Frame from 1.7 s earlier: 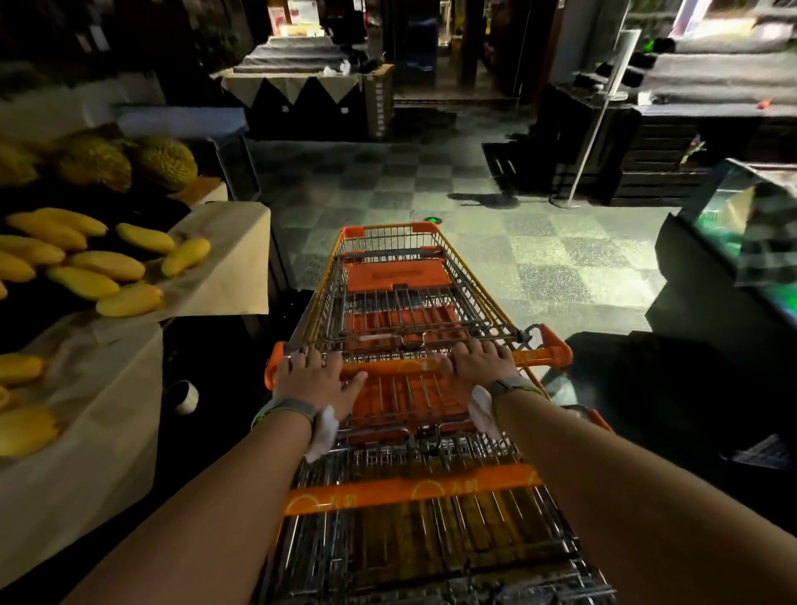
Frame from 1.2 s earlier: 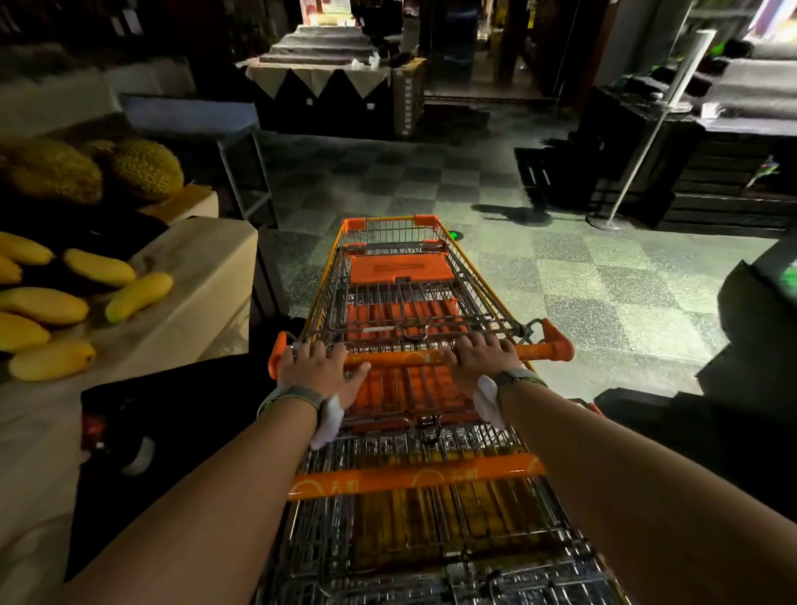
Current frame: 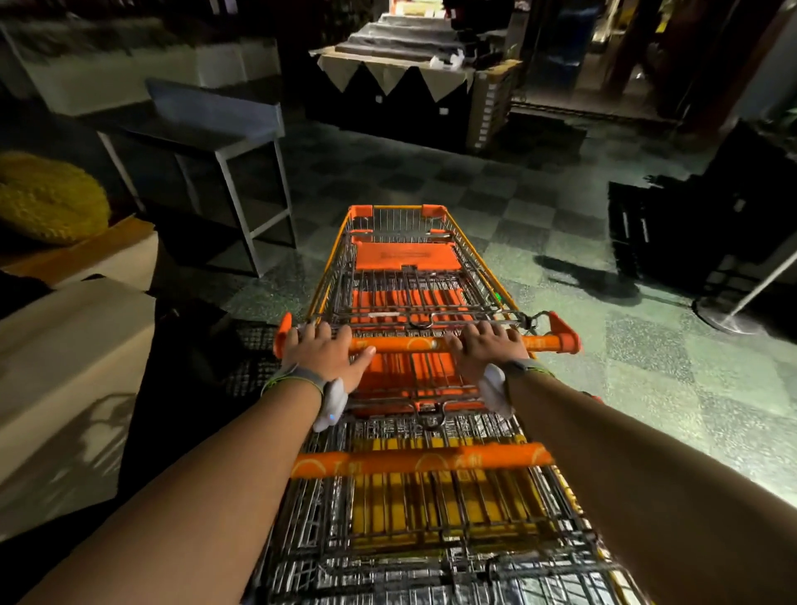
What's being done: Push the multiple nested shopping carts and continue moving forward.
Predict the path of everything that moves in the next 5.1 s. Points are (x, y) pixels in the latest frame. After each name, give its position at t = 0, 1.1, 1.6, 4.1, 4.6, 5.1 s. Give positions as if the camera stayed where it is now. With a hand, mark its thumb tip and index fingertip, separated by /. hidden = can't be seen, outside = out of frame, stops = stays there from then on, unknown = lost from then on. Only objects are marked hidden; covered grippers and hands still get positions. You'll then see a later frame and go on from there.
nested orange shopping carts: (418, 374) (451, 198) (446, 159) (365, 87) (332, 79) (297, 72)
left hand: (372, 347)/(341, 333) (429, 181)/(407, 183) (427, 145)/(408, 148) (358, 81)/(345, 82) (324, 76)/(313, 75) (289, 70)/(279, 69)
right hand: (449, 335)/(466, 331) (466, 179)/(473, 183) (455, 140)/(460, 146) (367, 80)/(362, 80) (333, 71)/(331, 74) (300, 63)/(297, 70)

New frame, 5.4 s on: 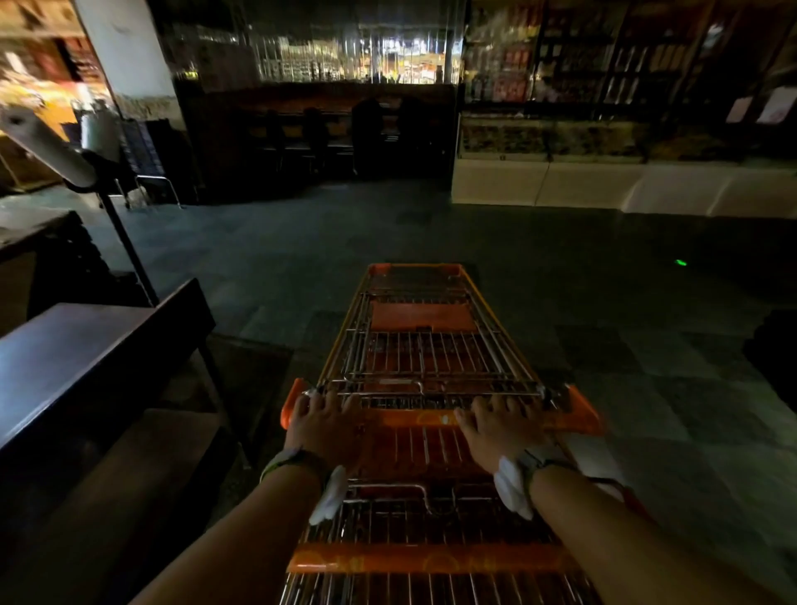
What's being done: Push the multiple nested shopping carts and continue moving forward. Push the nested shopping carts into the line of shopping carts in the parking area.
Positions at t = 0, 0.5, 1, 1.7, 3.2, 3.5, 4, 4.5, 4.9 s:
nested orange shopping carts: (426, 434) (418, 299) (403, 231) (391, 185) (361, 141) (355, 137) (345, 131) (339, 124) (334, 122)
left hand: (371, 426)/(357, 391) (388, 291)/(375, 280) (381, 228)/(372, 223) (375, 179)/(368, 180) (351, 139)/(344, 138) (346, 134)/(340, 134) (337, 128)/(332, 127) (330, 124)/(326, 121) (326, 121)/(322, 118)
right hand: (458, 412)/(476, 410) (440, 284)/(449, 287) (418, 220)/(426, 226) (400, 177)/(403, 182) (366, 135)/(369, 139) (360, 132)/(362, 136) (351, 128)/(352, 130) (343, 119)/(346, 122) (339, 119)/(340, 121)

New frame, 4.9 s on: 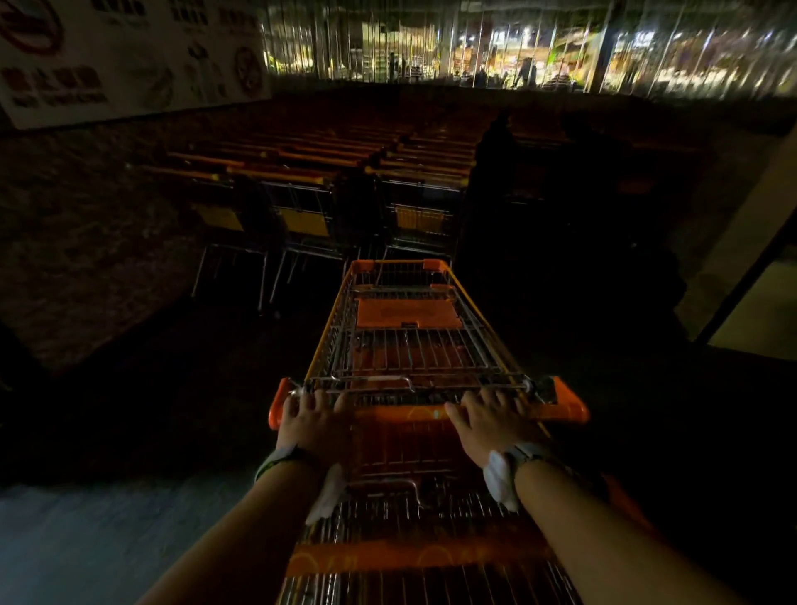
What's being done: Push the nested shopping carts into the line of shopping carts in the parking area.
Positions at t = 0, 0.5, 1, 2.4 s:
nested orange shopping carts: (415, 430) (393, 301) (387, 249) (376, 207)
left hand: (362, 429)/(346, 384) (355, 297)/(349, 275) (357, 245)/(352, 229) (356, 197)/(355, 197)
right hand: (454, 416)/(456, 402) (414, 285)/(427, 294) (402, 236)/(412, 246) (385, 187)/(400, 209)

